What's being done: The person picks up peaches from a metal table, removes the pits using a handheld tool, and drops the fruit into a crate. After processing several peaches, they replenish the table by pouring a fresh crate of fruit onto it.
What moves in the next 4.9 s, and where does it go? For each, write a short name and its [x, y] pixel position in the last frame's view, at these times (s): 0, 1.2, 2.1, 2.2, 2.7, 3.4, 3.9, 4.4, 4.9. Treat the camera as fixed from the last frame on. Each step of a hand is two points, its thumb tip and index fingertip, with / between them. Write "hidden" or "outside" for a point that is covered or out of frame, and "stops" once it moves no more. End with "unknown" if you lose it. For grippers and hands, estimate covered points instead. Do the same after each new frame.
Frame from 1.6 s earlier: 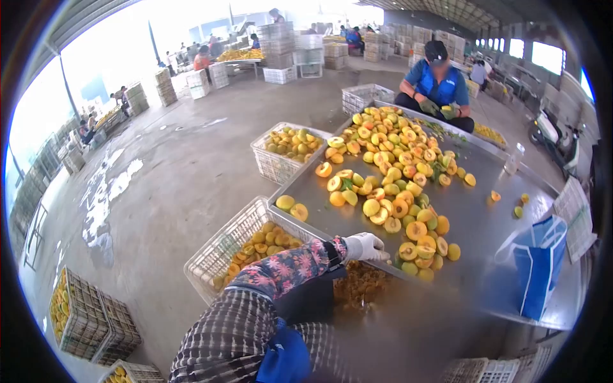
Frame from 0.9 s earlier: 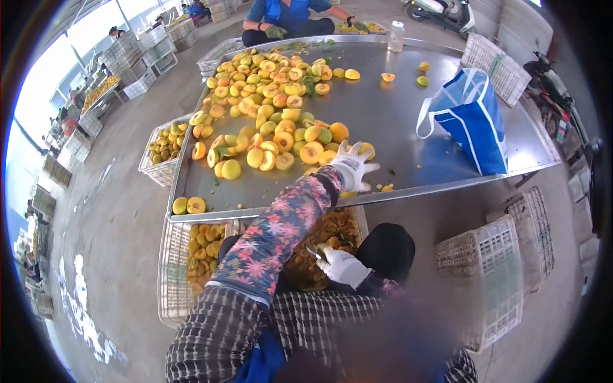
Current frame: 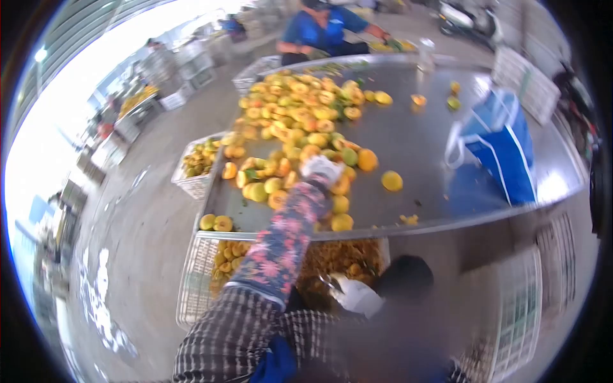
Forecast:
metal pitting tool: [330, 282] [313, 266] [320, 255] [311, 256] [305, 266] [309, 278] [296, 280] [309, 291] [346, 293]
yellow peach half: hidden hidden [270, 238] [281, 244] [292, 252] [294, 266] [289, 269] [300, 264] hidden
left hand: [333, 164]/[328, 161] [264, 160]/[263, 144] [255, 223]/[272, 220] [267, 229]/[283, 226] [271, 237]/[297, 237] [270, 239]/[300, 253] [274, 231]/[296, 263] [286, 233]/[308, 255] [210, 263]/[203, 253]
right hand: [333, 290]/[334, 277] [314, 279]/[316, 270] [328, 265]/[326, 247] [318, 272]/[319, 256] [305, 278]/[309, 262] [310, 287]/[311, 273] [293, 294]/[296, 278] [316, 289]/[304, 300] [343, 304]/[343, 300]

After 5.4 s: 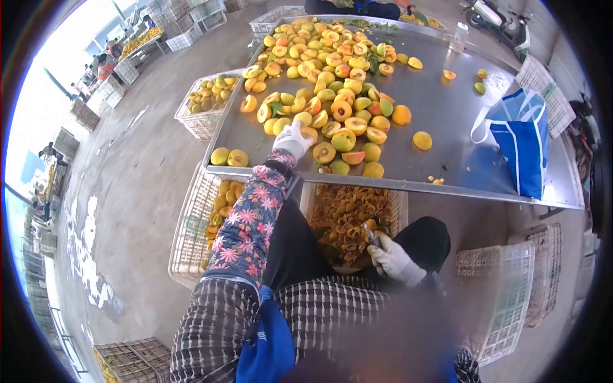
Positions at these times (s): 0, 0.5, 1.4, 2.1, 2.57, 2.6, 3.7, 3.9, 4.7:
metal pitting tool: [372, 237] [363, 210] [352, 206] [351, 213] [356, 219] [356, 221] [364, 223] [356, 192] [355, 195]
orange-yellow peach half: [307, 136] [310, 147] [344, 186] [349, 192] [344, 188] [341, 188] hidden hidden hidden
yellow-green peach half: [282, 125] [282, 125] [282, 125] [282, 125] [282, 125] [282, 125] [287, 124] [310, 157] [335, 178]
left hand: [306, 137]/[299, 125] [311, 142]/[312, 131] [325, 158]/[345, 166] [344, 166]/[356, 179] [330, 160]/[348, 168] [327, 158]/[345, 166] [275, 115]/[290, 107] [289, 133]/[313, 131] [320, 151]/[339, 154]
right hand: [369, 248]/[369, 246] [361, 223]/[360, 212] [348, 223]/[356, 201] [344, 224]/[344, 220] [364, 224]/[352, 233] [366, 227]/[353, 236] [362, 235]/[364, 237] [354, 210]/[355, 198] [351, 213]/[352, 198]

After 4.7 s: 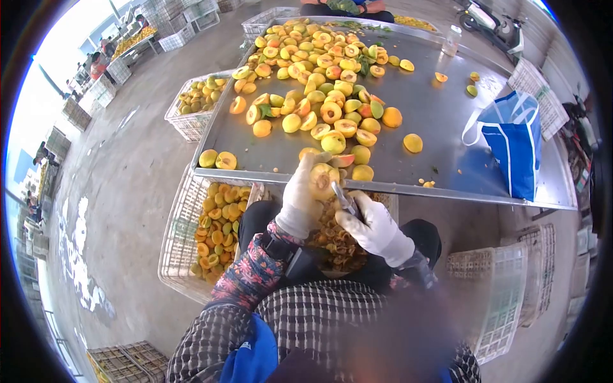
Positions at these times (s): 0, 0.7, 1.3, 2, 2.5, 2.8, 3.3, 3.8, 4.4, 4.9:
metal pitting tool: [344, 199] [340, 209] [339, 215] [340, 216] [338, 218] [339, 218] [340, 219] [354, 240] [348, 247] [337, 211]
yellow-green peach half: [324, 181] [331, 191] [337, 195] [337, 199] [340, 198] [340, 200] [342, 204] [271, 198] hidden hidden
orange peach half: [262, 128] [262, 128] [262, 128] [262, 128] [262, 128] [262, 128] [262, 128] [262, 128] [260, 127] [277, 147]
left hand: [308, 154]/[327, 157] [314, 165]/[336, 172] [326, 168]/[342, 181] [323, 170]/[344, 188] [320, 168]/[345, 187] [324, 166]/[347, 188] [330, 170]/[347, 194] [260, 172]/[275, 175] [273, 131]/[269, 121] [254, 128]/[276, 125]
right hand: [339, 217]/[340, 201] [336, 222]/[342, 205] [334, 228]/[340, 206] [337, 226]/[341, 218] [332, 227]/[331, 216] [332, 227]/[331, 220] [335, 228]/[331, 237] [355, 250]/[358, 236] [350, 257]/[351, 239] [339, 225]/[341, 211]

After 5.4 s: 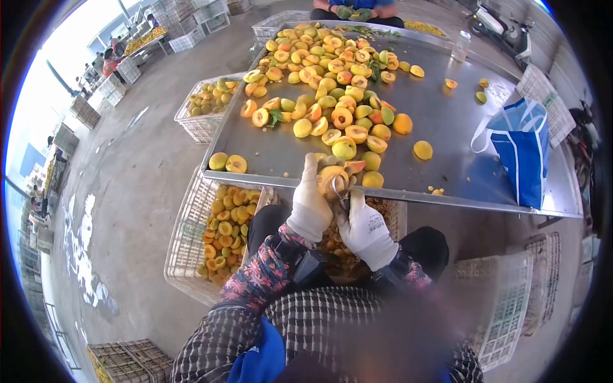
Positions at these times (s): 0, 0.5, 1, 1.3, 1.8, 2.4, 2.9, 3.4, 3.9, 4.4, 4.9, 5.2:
metal pitting tool: [342, 195] [354, 190] [369, 184] [353, 211] [361, 216] [350, 217] [347, 214] [346, 221] [345, 219] [354, 239] [362, 241] [359, 242]
orange peach half: [332, 180] [341, 179] [345, 204] [346, 202] [338, 197] [341, 205] [338, 201] [339, 205] [343, 208] [333, 207] hidden hidden
left hand: [310, 156]/[332, 159] [321, 159]/[344, 154] [335, 179]/[351, 184] [333, 178]/[358, 191] [322, 174]/[344, 178] [331, 184]/[352, 192] [316, 179]/[345, 180] [334, 175]/[349, 199] [338, 175]/[351, 196] [326, 176]/[342, 192] [265, 178]/[254, 164] [328, 157]/[316, 143]
right hand: [340, 212]/[348, 191] [350, 207]/[356, 194] [356, 199]/[361, 188] [349, 217]/[346, 195] [354, 236]/[350, 233] [347, 230]/[355, 221] [345, 226]/[343, 221] [343, 231]/[348, 218] [344, 227]/[337, 239] [364, 236]/[351, 255] [364, 253]/[367, 255] [359, 253]/[364, 251]

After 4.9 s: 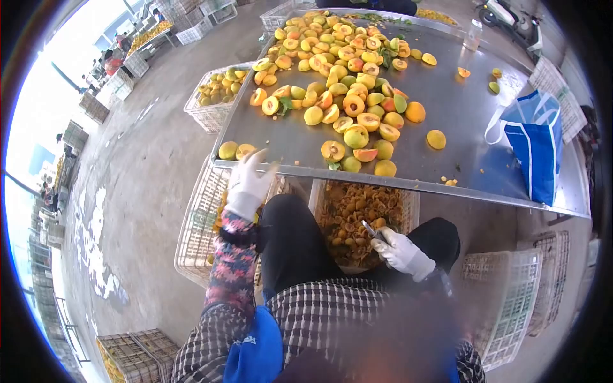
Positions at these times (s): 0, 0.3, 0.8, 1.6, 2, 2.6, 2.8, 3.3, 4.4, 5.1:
metal pitting tool: [374, 232] [370, 233] [372, 230] [391, 189] [366, 188] [358, 205] [355, 207] [359, 212] [362, 213] [368, 238]
red-blushed peach half: [365, 154] [365, 154] [372, 156] [361, 160] [358, 170] [350, 188] [352, 191] [360, 195] [366, 198] [297, 184]
left hand: [275, 167]/[264, 152] [339, 145]/[328, 131] [380, 162]/[376, 151] [354, 137]/[362, 131] [334, 146]/[364, 151] [323, 153]/[356, 172] [334, 148]/[363, 181] [348, 153]/[370, 190] [351, 154]/[370, 188] [294, 157]/[301, 172]
right hand: [375, 244]/[378, 245] [370, 244]/[375, 242] [373, 241]/[374, 243] [388, 208]/[390, 198] [359, 202]/[371, 187] [358, 218]/[365, 200] [354, 224]/[361, 196] [357, 227]/[362, 201] [360, 224]/[351, 226] [373, 249]/[375, 240]

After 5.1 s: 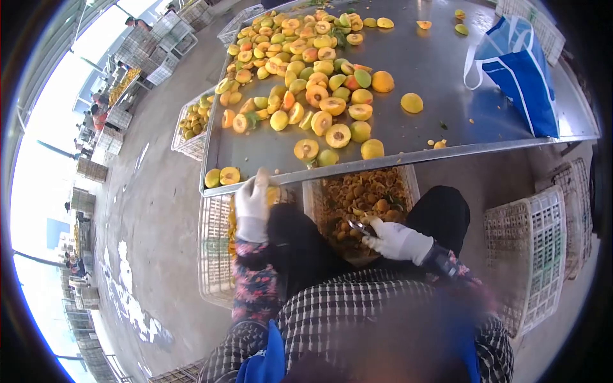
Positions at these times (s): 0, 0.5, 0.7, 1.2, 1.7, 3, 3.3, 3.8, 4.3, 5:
metal pitting tool: [361, 228] [363, 225] [361, 223] [347, 184] [327, 189] [333, 202] [332, 211] [339, 220] [355, 236] [356, 233]
large yellow-green peach half: [338, 135] [341, 136] [341, 139] [307, 165] [313, 174] [323, 187] [329, 195] [332, 194] hidden hidden
left hand: [261, 171]/[274, 182] [344, 133]/[343, 117] [345, 145]/[336, 122] [288, 158]/[302, 141] [289, 163]/[311, 154] [293, 165]/[328, 165] [316, 162]/[340, 188] [307, 162]/[334, 170] [260, 188]/[252, 180] [356, 128]/[353, 124]
right hand: [368, 238]/[370, 228] [370, 238]/[369, 220] [368, 236]/[369, 221] [349, 202]/[349, 181] [332, 203]/[332, 181] [336, 215]/[333, 200] [334, 225]/[334, 209] [348, 208]/[336, 230] [362, 250]/[363, 233] [364, 247]/[365, 233]

